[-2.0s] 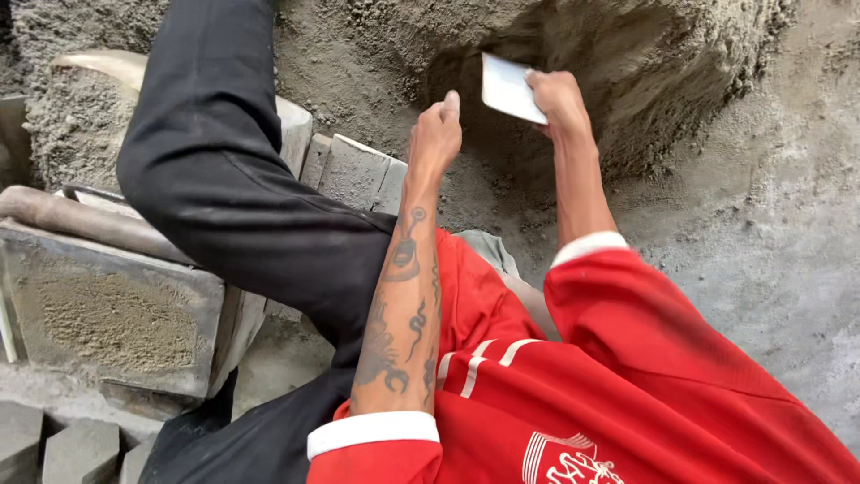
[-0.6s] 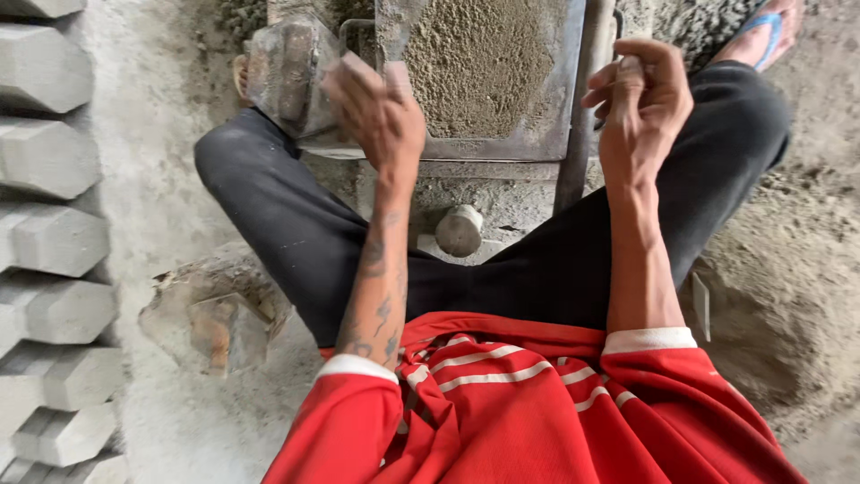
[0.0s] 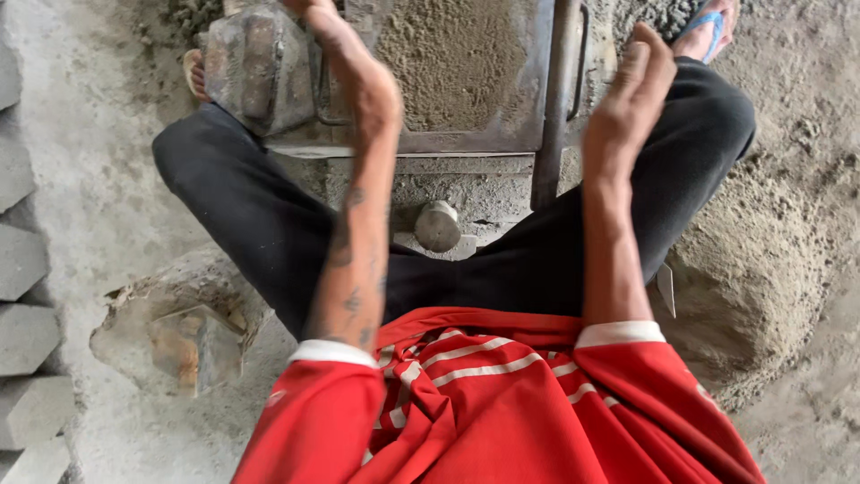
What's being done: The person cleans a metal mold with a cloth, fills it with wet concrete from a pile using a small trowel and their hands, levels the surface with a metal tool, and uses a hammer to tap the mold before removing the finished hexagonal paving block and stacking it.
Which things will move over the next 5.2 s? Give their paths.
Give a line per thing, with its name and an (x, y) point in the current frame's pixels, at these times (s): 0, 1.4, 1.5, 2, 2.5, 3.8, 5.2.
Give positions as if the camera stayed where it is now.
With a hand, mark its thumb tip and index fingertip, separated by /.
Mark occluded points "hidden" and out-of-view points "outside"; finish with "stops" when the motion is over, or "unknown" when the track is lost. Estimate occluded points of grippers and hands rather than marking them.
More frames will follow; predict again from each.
left hand: (313, 31)/outside (375, 1)/outside outside (378, 10)/outside (322, 57)/outside (292, 42)/(306, 13) outside
right hand: (638, 61)/(641, 35) outside/(431, 1) (441, 2)/outside (523, 32)/outside (554, 57)/outside (422, 146)/(486, 49) (452, 3)/outside

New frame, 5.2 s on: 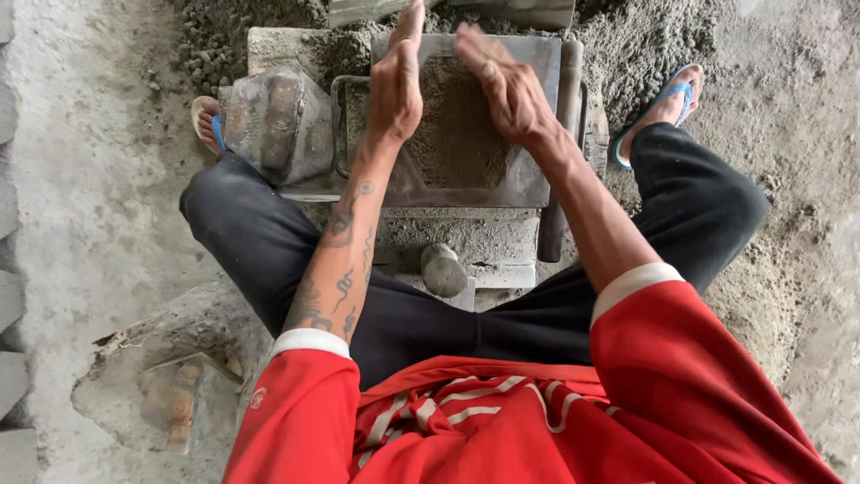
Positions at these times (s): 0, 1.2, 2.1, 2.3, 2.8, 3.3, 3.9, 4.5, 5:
hexagonal metal press lid with handle: (278, 125) (278, 125) (257, 100) (227, 71) (448, 113) (473, 111) (466, 110) (457, 111) (457, 111)
left hand: (404, 55)/(417, 13) (272, 83)/(285, 95) (258, 132)/(230, 115) (228, 97)/(183, 77) (412, 126)/(415, 87) (446, 127)/(450, 84) (445, 120)/(450, 80) (434, 151)/(437, 65) (412, 147)/(424, 68)
right hand: (488, 78)/(458, 43) (384, 77)/(373, 61) (286, 96)/(253, 68) (258, 80)/(218, 35) (453, 144)/(472, 94) (479, 141)/(505, 92) (483, 135)/(503, 91) (559, 137)/(589, 136) (555, 189)/(523, 234)

